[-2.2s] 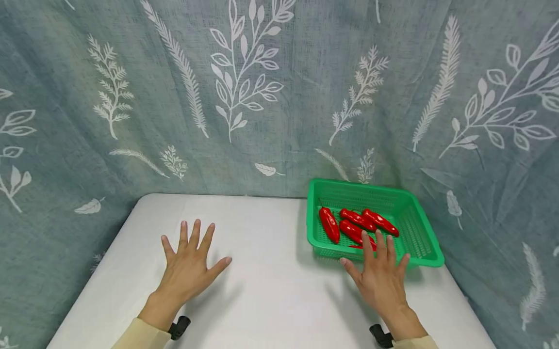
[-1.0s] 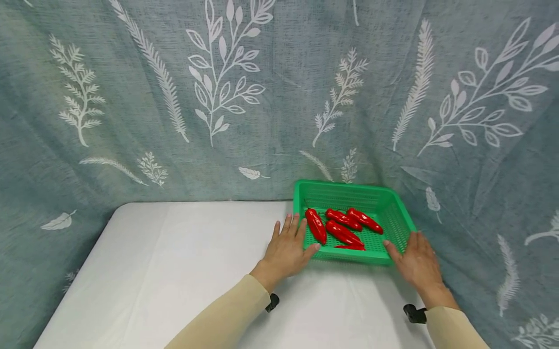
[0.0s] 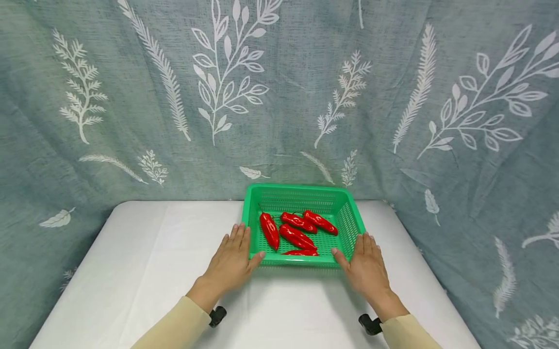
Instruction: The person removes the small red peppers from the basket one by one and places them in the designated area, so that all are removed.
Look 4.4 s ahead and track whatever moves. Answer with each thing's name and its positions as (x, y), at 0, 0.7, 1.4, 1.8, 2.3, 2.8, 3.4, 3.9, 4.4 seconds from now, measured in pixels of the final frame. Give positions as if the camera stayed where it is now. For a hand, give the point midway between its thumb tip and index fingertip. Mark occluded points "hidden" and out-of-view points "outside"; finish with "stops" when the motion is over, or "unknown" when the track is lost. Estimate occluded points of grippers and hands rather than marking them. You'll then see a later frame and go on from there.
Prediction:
green plastic basket: (303, 226) (257, 233) (248, 239) stops
small red pepper: (297, 238) (255, 246) (247, 250) stops
small red pepper: (299, 223) (257, 229) (250, 232) (249, 232) (243, 228) stops
left hand: (264, 238) (214, 252) (203, 257) (204, 253) unknown
right hand: (353, 239) (311, 248) unknown

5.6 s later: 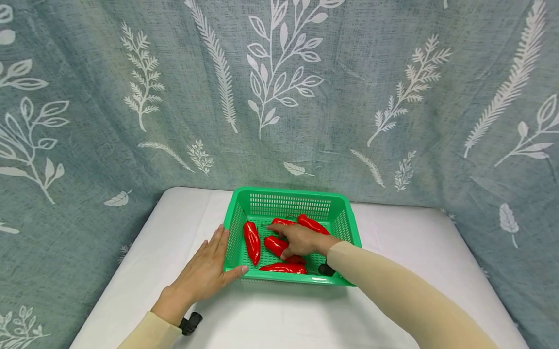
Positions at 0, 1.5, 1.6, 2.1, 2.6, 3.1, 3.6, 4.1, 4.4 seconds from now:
small red pepper: (283, 250) (295, 230) (297, 228) (307, 222) (321, 218) (338, 218) (362, 217) (380, 220) (381, 224)
right hand: (280, 239) (294, 217) (297, 215) (307, 209) (321, 204) (339, 202) (363, 201) (381, 204) (384, 209)

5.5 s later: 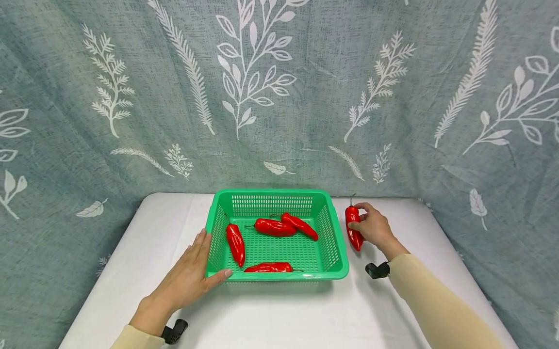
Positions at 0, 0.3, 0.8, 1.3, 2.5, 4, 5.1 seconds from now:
small red pepper: (354, 228) (351, 230) (349, 232) (349, 232) (352, 234) (350, 235) (342, 229)

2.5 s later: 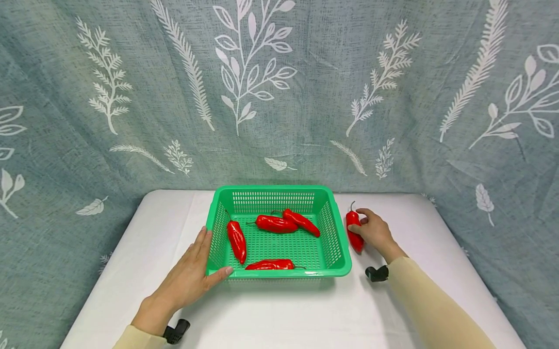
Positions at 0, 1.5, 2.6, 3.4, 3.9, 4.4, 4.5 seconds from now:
small red pepper: (355, 232) (353, 233) (343, 226) stops
right hand: (357, 217) (355, 214) (354, 206) (312, 206) (289, 206) (274, 210) (273, 211)

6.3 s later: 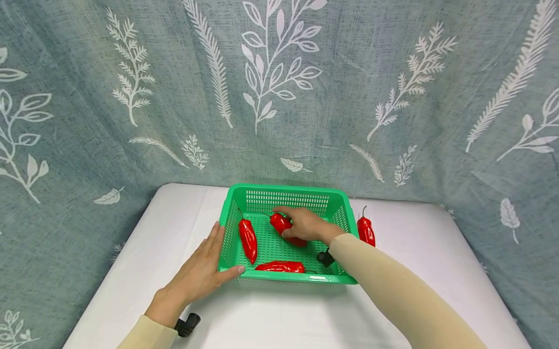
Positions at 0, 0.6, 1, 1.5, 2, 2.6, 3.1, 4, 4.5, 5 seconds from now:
small red pepper: (286, 229) (288, 226) (291, 222) (298, 217) (306, 214) (319, 215) (332, 219) (355, 221) (375, 221) (390, 221)
right hand: (284, 221) (286, 217) (291, 211) (299, 204) (306, 201) (318, 202) (331, 206) (355, 207) (375, 206) (389, 205)

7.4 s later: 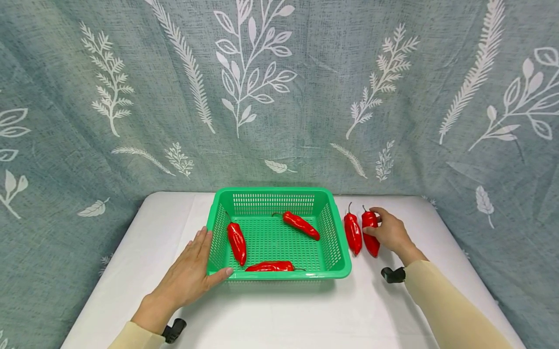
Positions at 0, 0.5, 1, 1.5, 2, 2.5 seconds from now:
right hand: (371, 218) (369, 221) (369, 221) (372, 219) (365, 211) (342, 200)

